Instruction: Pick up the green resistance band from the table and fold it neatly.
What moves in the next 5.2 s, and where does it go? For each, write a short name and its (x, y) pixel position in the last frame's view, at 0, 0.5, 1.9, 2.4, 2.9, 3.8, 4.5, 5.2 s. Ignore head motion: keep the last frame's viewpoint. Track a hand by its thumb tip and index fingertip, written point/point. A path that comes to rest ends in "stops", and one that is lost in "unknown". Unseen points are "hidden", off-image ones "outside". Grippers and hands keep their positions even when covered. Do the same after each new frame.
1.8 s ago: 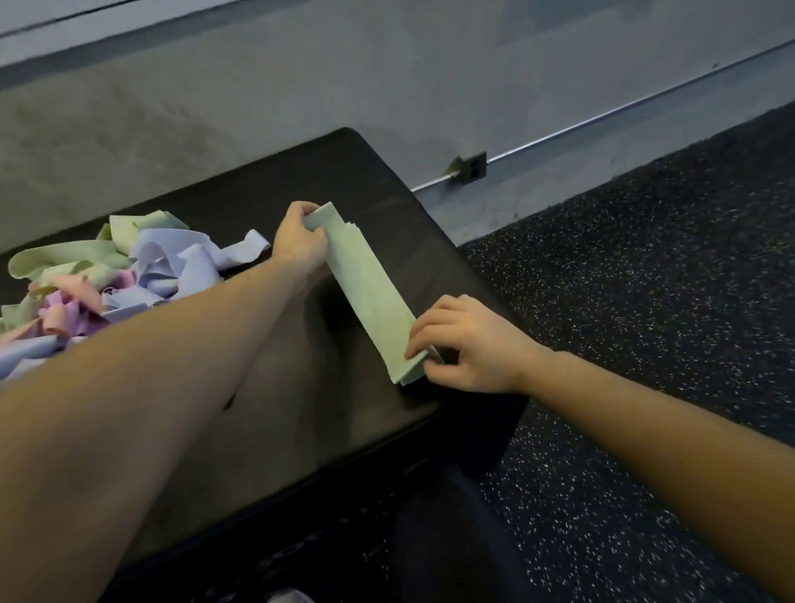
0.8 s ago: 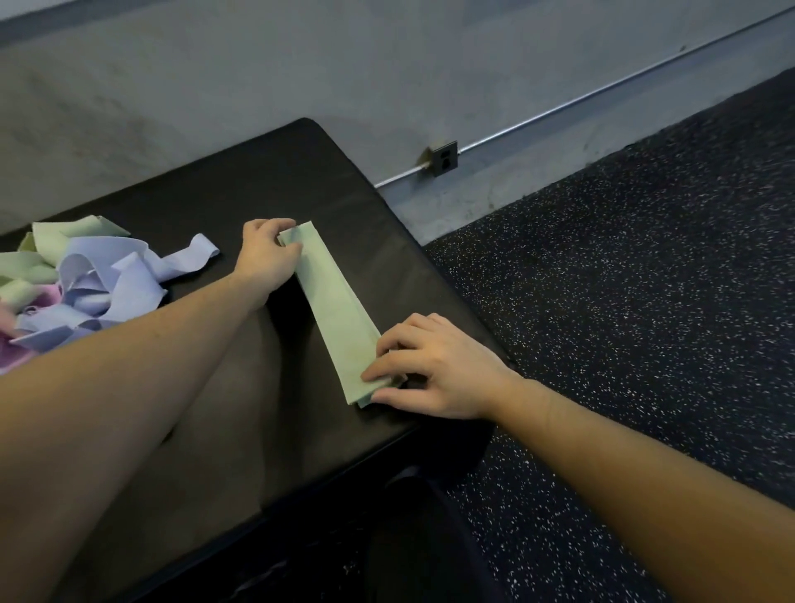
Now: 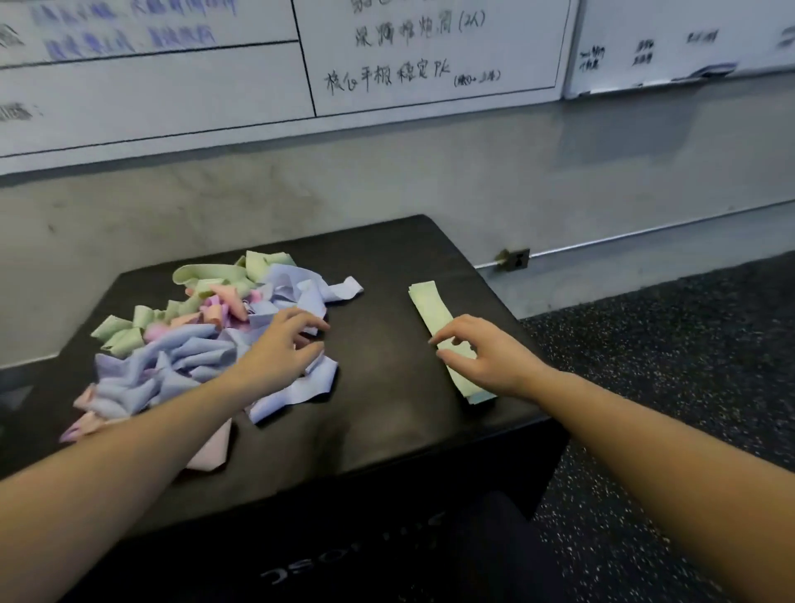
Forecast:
green resistance band: (206, 288) (206, 288) (206, 300) (242, 266) (304, 359) (314, 346) (314, 360) (359, 336)
left hand: (319, 346)/(329, 333) (150, 392)/(157, 379) (218, 308)/(226, 292) (229, 304)/(208, 284) (274, 299)/(260, 256) (246, 280)/(277, 285) (242, 307)/(239, 296) (303, 361)/(300, 317)
right hand: (438, 354)/(429, 347) (308, 354)/(297, 349) (230, 296)/(232, 303) (250, 256)/(240, 241) (255, 267)/(236, 252) (304, 356)/(306, 355) (336, 354)/(311, 352) (388, 303)/(371, 305)

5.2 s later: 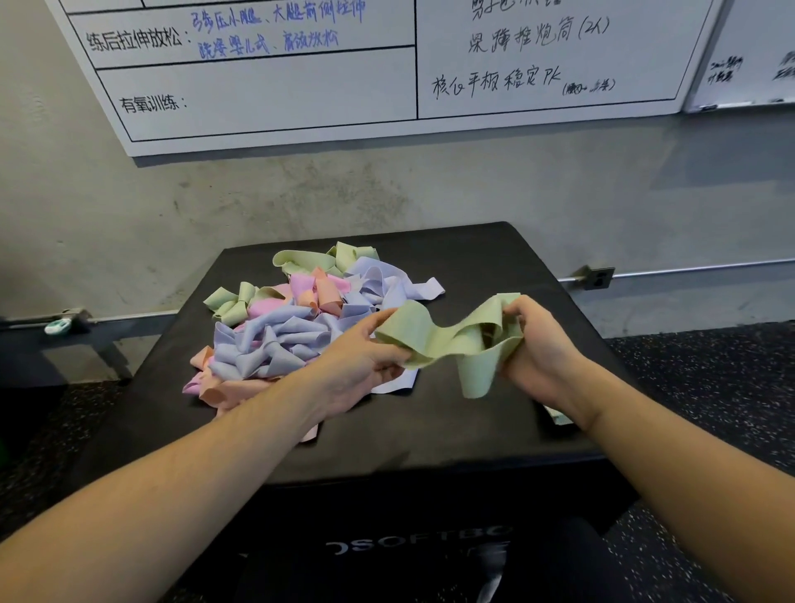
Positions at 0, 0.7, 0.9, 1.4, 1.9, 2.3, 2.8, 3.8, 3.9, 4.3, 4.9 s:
green resistance band: (453, 341) (453, 347) (438, 335) (420, 330) (416, 335) (413, 325) (416, 319) (441, 319) (454, 323) (512, 333) (552, 326)
left hand: (412, 358)/(411, 316) (375, 305)/(386, 303) (357, 290)/(370, 289) (334, 280)/(344, 273) (327, 284)/(335, 278) (321, 277)/(329, 269) (313, 298)/(320, 292) (342, 273)/(350, 271) (358, 275)/(364, 273) (419, 280)/(426, 279) (484, 268)/(483, 266)
right hand: (498, 314)/(481, 314) (494, 322)/(493, 330) (477, 366)/(481, 352) (497, 360)/(493, 365) (506, 339)/(492, 337) (499, 344)/(512, 335) (512, 318)/(503, 314) (533, 333)/(528, 342) (546, 324)/(542, 325) (601, 334)/(598, 355) (628, 393)/(612, 372)

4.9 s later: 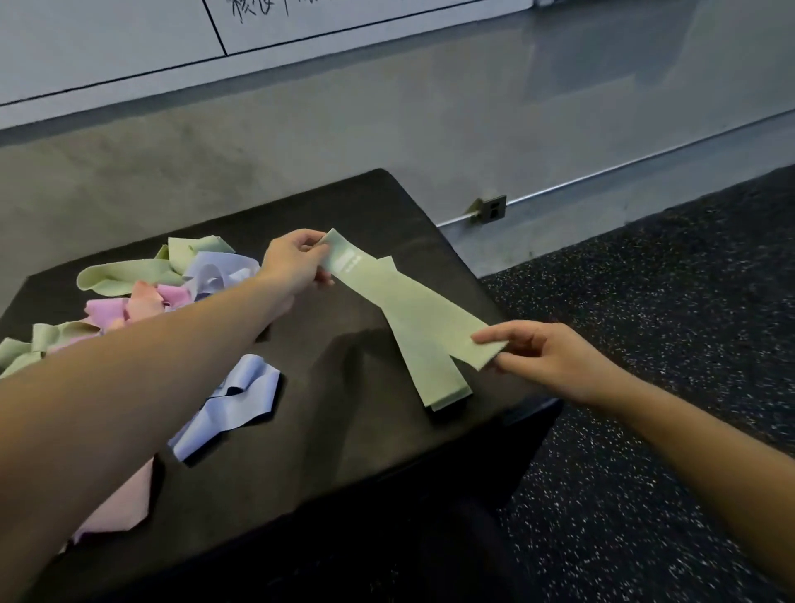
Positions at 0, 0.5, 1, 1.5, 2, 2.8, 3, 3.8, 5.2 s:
green resistance band: (410, 300) (403, 327) (409, 336) (406, 314) stops
green resistance band: (30, 347) (30, 347) (30, 347) (30, 347) (30, 347) (30, 347) (30, 347) (22, 358) (93, 471)
left hand: (327, 242)/(329, 239) (372, 250)/(371, 246) (380, 266)/(380, 258) (369, 271)/(367, 260) (254, 363)/(263, 347) (5, 506)/(18, 485) (26, 464)/(35, 449) (12, 444)/(35, 437) outside
right hand: (495, 365)/(473, 346) (442, 399)/(433, 394) (450, 406)/(444, 396) (449, 389)/(437, 370) (394, 415)/(384, 409) (180, 418)/(170, 418) (142, 395)/(132, 398) (15, 390)/(1, 376) (2, 400)/outside

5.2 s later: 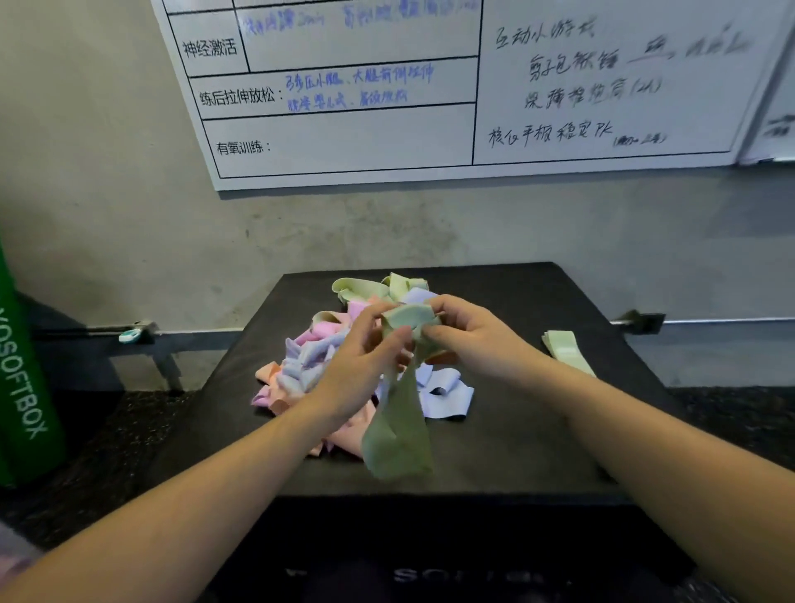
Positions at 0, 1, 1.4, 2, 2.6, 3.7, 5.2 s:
green resistance band: (401, 398) (538, 490) (538, 505) (528, 473) (504, 464) (519, 459) (566, 400)
left hand: (409, 327)/(409, 311) (516, 398)/(532, 403) (534, 389)/(542, 393) (577, 432)/(531, 400) (493, 393)/(502, 395) (459, 396)/(466, 388) (537, 344)/(543, 342)
right hand: (426, 330)/(413, 325) (566, 403)/(565, 406) (526, 426)/(527, 429) (545, 411)/(557, 417) (543, 541)/(539, 492) (601, 554)/(582, 478) (660, 464)/(630, 445)

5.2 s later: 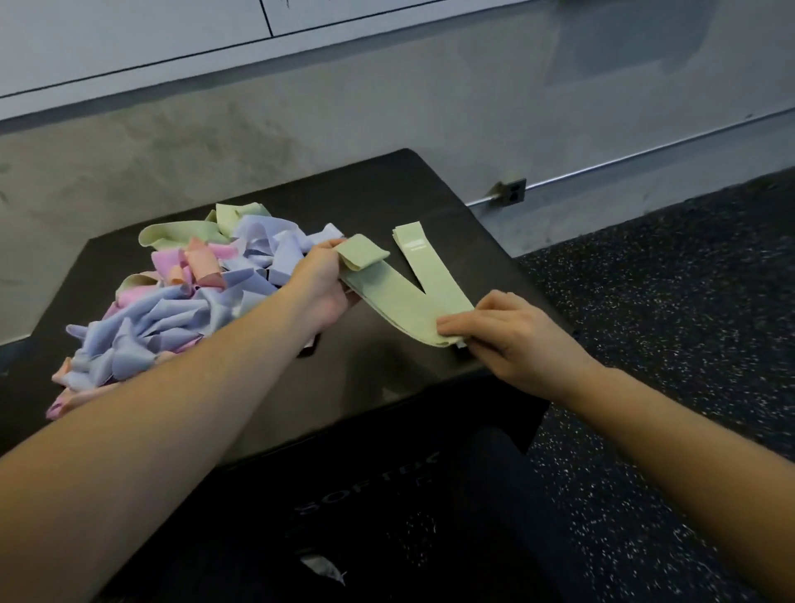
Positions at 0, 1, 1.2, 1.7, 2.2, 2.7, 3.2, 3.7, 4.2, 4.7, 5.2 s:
green resistance band: (394, 298) (427, 280) (430, 285) (430, 291) (427, 256) stops
green resistance band: (137, 282) (137, 282) (137, 282) (137, 282) (137, 282) (137, 282) (137, 282) (137, 282) (137, 282) (124, 285) (87, 272)
left hand: (355, 247)/(358, 243) (404, 219)/(396, 212) (405, 219)/(400, 212) (407, 232)/(403, 218) (376, 244)/(378, 234) (227, 318)/(230, 307) (87, 370)/(88, 366) (102, 317)/(104, 312) (110, 336)/(130, 332) (107, 338)/(120, 328) (114, 331)/(103, 313)
right hand: (468, 340)/(443, 329) (474, 327)/(463, 324) (472, 341)/(464, 335) (474, 337)/(470, 330) (455, 310)/(444, 296) (350, 330)/(337, 314) (240, 322)/(225, 313) (157, 290)/(144, 290) (119, 292)/(102, 292) (120, 297)/(131, 301) (123, 278)/(109, 271)

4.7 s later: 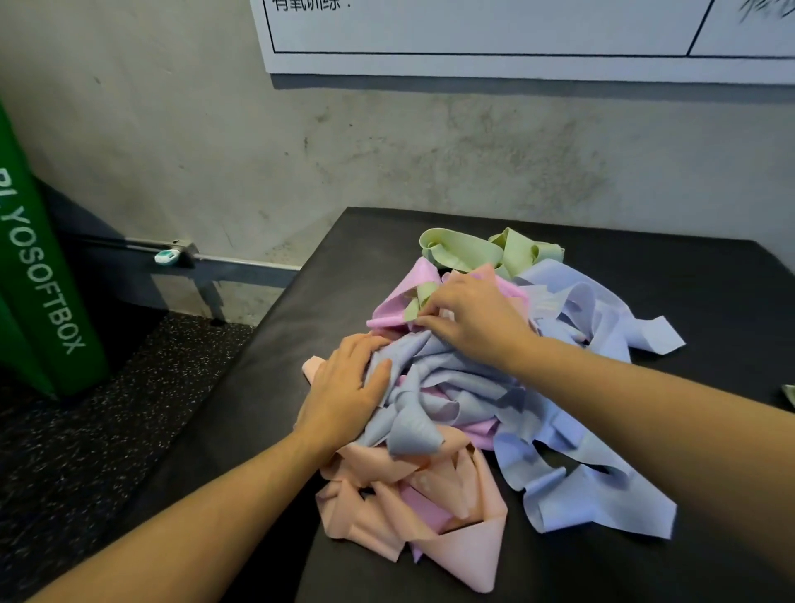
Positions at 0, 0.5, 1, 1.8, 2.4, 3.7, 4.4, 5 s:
green resistance band: (420, 301) (399, 273) (397, 265) (481, 316) (556, 379) hidden hidden hidden
left hand: (385, 360)/(388, 345) (395, 356)/(380, 320) (390, 342)/(387, 321) (397, 350)/(401, 335) (453, 376)/(465, 329) unknown
right hand: (416, 316)/(421, 324) (432, 297)/(417, 280) (394, 296)/(377, 281) (528, 313)/(541, 313) (571, 392)/(585, 412) unknown

